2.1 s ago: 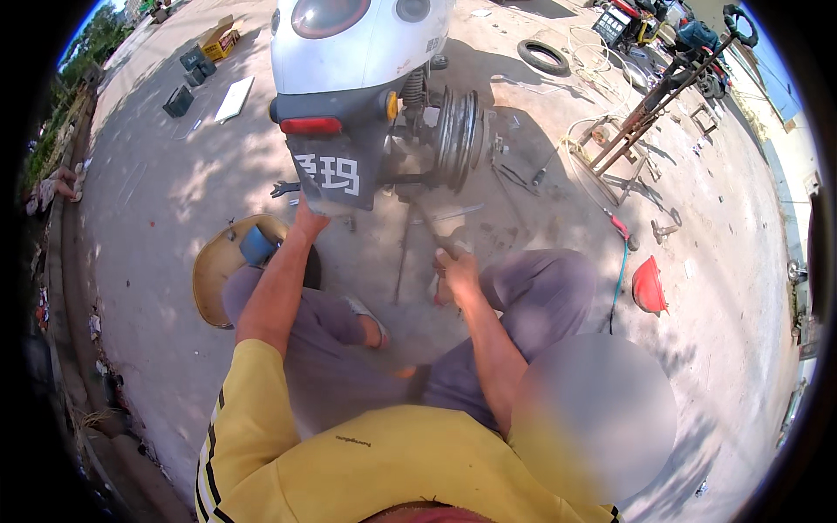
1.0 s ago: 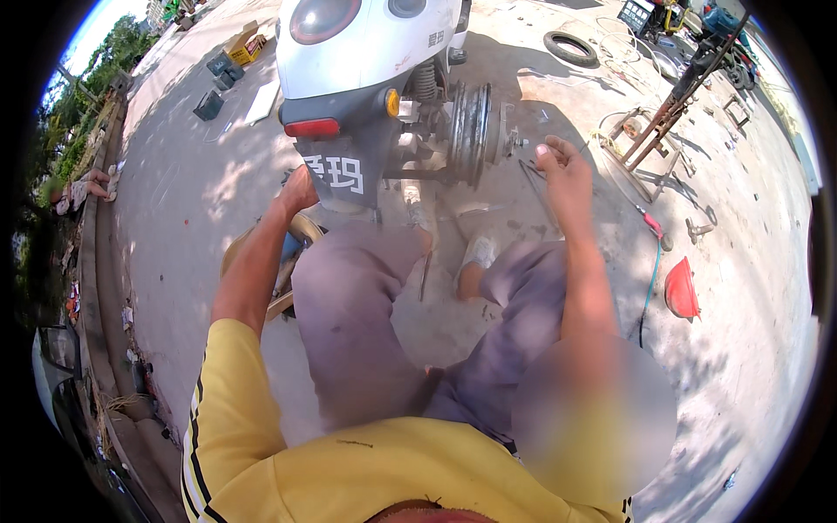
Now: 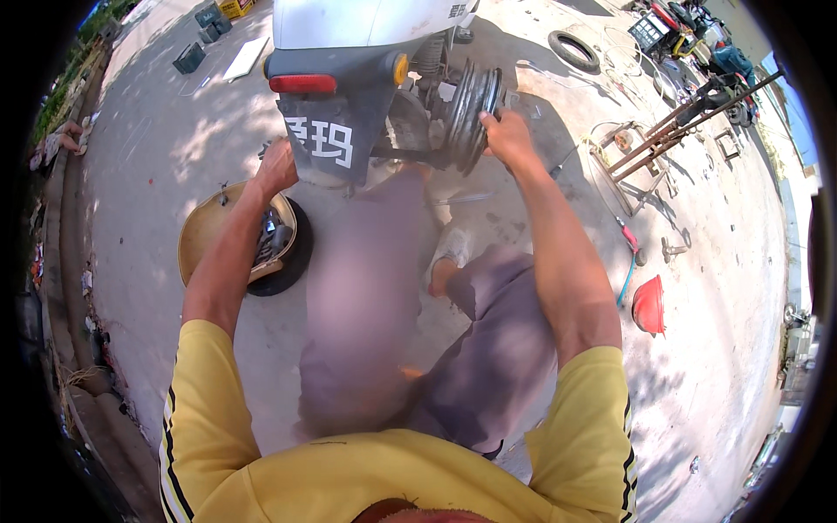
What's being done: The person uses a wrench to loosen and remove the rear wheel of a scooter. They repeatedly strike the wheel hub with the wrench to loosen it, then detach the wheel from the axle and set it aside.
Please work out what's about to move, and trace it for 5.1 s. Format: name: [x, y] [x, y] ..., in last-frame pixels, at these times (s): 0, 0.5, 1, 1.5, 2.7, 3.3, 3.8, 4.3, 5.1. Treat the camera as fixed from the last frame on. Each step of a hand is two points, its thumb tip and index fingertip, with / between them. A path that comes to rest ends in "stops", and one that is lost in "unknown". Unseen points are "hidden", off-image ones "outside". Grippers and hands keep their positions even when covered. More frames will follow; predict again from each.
long flat black wrench: [382, 153] [405, 162] [413, 161] [426, 159] [415, 150] [420, 153] [429, 146] [431, 150] [418, 150]
left hand: [309, 160]/[316, 149] [316, 158]/[320, 146] [317, 156]/[321, 145] [320, 152]/[321, 142] [320, 159]/[317, 153] [320, 161]/[316, 155] [324, 151]/[320, 142] [324, 150]/[322, 140] [321, 165]/[313, 161]

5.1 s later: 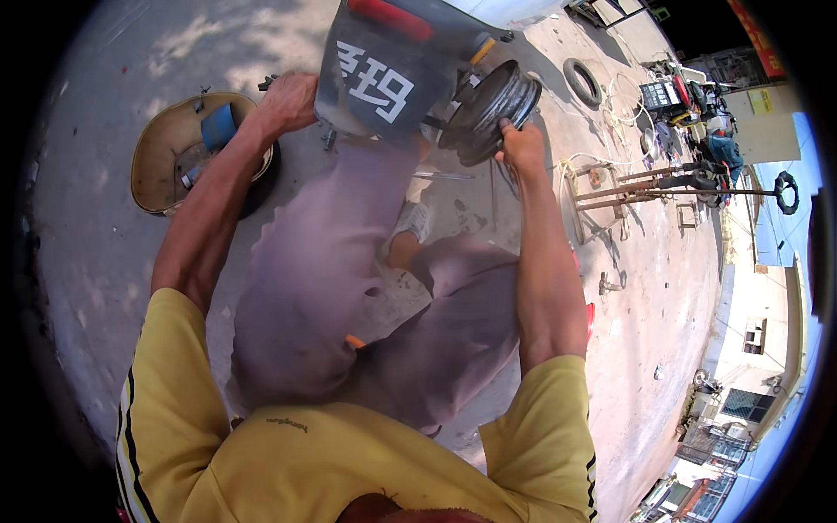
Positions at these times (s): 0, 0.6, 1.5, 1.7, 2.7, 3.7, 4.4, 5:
left hand: [328, 101]/[319, 94] [322, 106]/[308, 100] [331, 86]/[324, 74] [337, 81]/[329, 68] [328, 99]/[315, 92] [310, 104]/[308, 96] [311, 118]/[308, 106] [323, 94]/[316, 86]

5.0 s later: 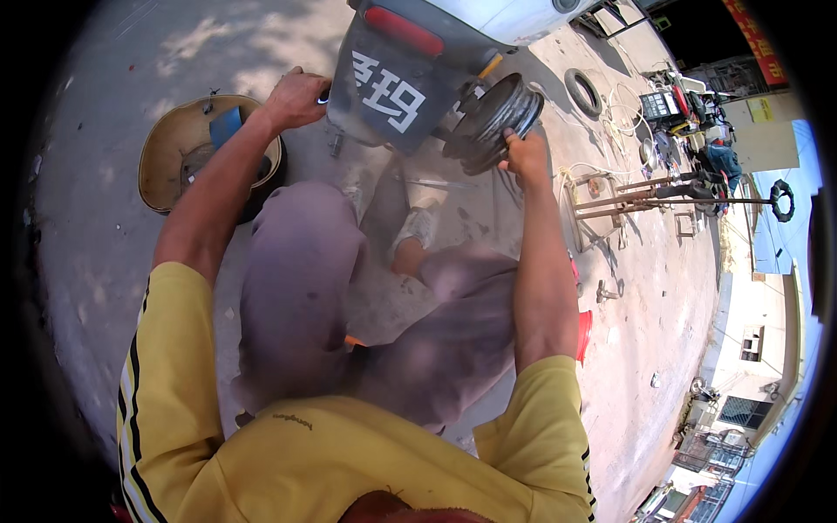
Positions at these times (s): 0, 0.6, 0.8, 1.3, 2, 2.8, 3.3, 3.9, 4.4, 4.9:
metal scooter wheel hub: [497, 124] [499, 128] [502, 128] [502, 125] [531, 125] [507, 132] [492, 122] stops
long flat black wrench: [439, 132] [323, 103] [326, 103] [324, 105] [340, 108] [324, 100] [423, 124] stops
right hand: [504, 129]/[508, 140] [513, 128]/[512, 141] [514, 129]/[513, 142] [515, 128]/[514, 139] [524, 128]/[523, 141] [516, 129]/[516, 137] [502, 119]/[504, 134] stops

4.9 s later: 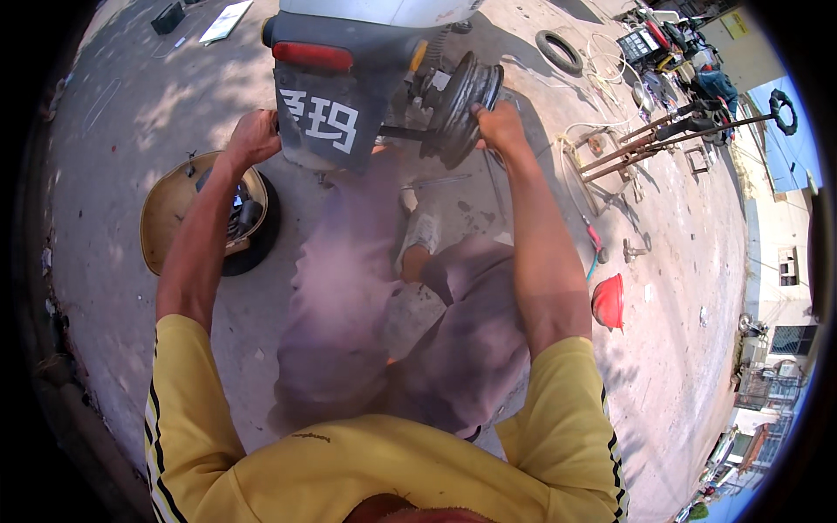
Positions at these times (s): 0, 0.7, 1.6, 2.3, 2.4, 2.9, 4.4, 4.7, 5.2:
long flat black wrench: [391, 131] [392, 132] [397, 142] [398, 157] [398, 154] [404, 150] [419, 157] [416, 156] [411, 151]
left hand: [292, 129]/[282, 125] [293, 130]/[283, 124] [301, 146]/[302, 133] [300, 174]/[300, 163] [299, 166]/[299, 156] [300, 164]/[297, 151] [296, 176]/[286, 170] [295, 171]/[288, 164] [292, 166]/[284, 155]

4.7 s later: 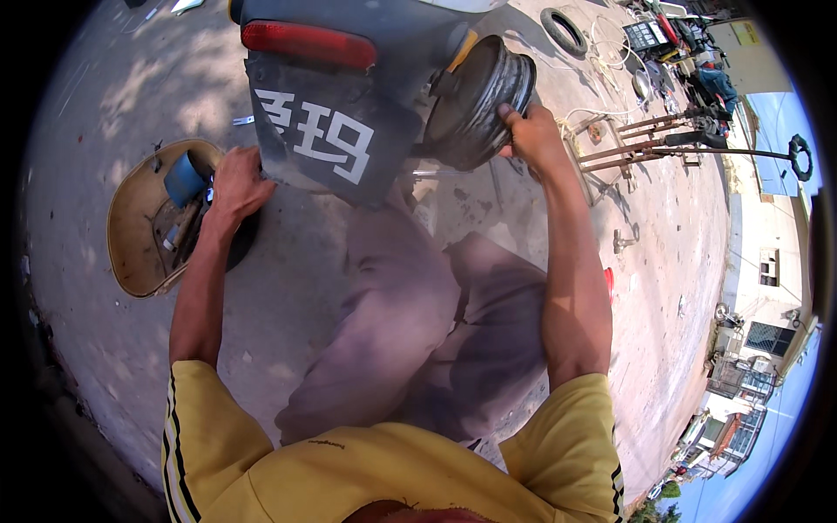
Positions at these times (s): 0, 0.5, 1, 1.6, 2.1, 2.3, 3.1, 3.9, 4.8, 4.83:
long flat black wrench: [418, 150] [414, 145] [423, 140] [418, 136] [394, 129] [385, 120] [391, 123] [385, 134] [414, 131] [413, 131]
left hand: [276, 169]/[267, 159] [272, 164]/[262, 149] [276, 128]/[277, 110] [275, 140]/[275, 126] [272, 138]/[275, 124] [280, 130]/[289, 113] [276, 134]/[280, 125] [279, 163]/[261, 152] [266, 127]/[255, 114] [269, 126]/[259, 114]
right hand: [501, 105]/[503, 118] [500, 105]/[502, 117] [502, 106]/[502, 118] [502, 103]/[502, 118] [492, 99]/[493, 114] [489, 95]/[492, 112] [487, 91]/[490, 109] [487, 91]/[493, 108] [493, 106]/[498, 123] [493, 107]/[498, 124]

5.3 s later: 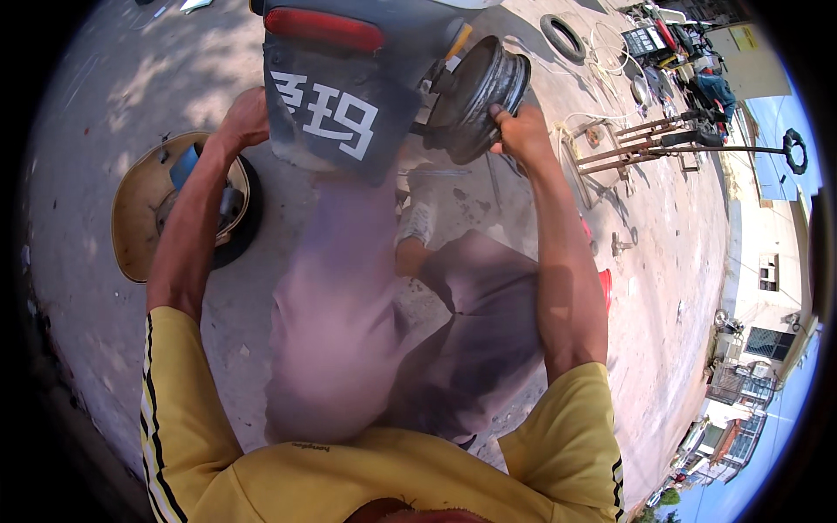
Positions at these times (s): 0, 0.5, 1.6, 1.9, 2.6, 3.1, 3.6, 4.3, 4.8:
metal scooter wheel hub: [480, 99] [477, 97] [479, 95] [478, 99] [479, 101] [482, 100] [495, 109] [530, 72] [483, 145]
long flat black wrench: [417, 128] [414, 128] [400, 131] [404, 131] [269, 139] [293, 162] [306, 162] [332, 177] [329, 186]
left hand: [292, 115]/[291, 103] [274, 123]/[269, 114] [273, 145]/[268, 131] [269, 140]/[264, 125] [275, 149]/[255, 133] [276, 171]/[256, 160] [292, 174]/[271, 162] [279, 194]/[258, 178] [278, 205]/[257, 201]
right hand: [492, 107]/[496, 124] [487, 106]/[496, 121] [491, 100]/[502, 112] [487, 105]/[495, 120] [498, 98]/[500, 112] [511, 77]/[518, 95] [518, 72]/[520, 91] [514, 105]/[520, 114] [498, 148]/[503, 137]

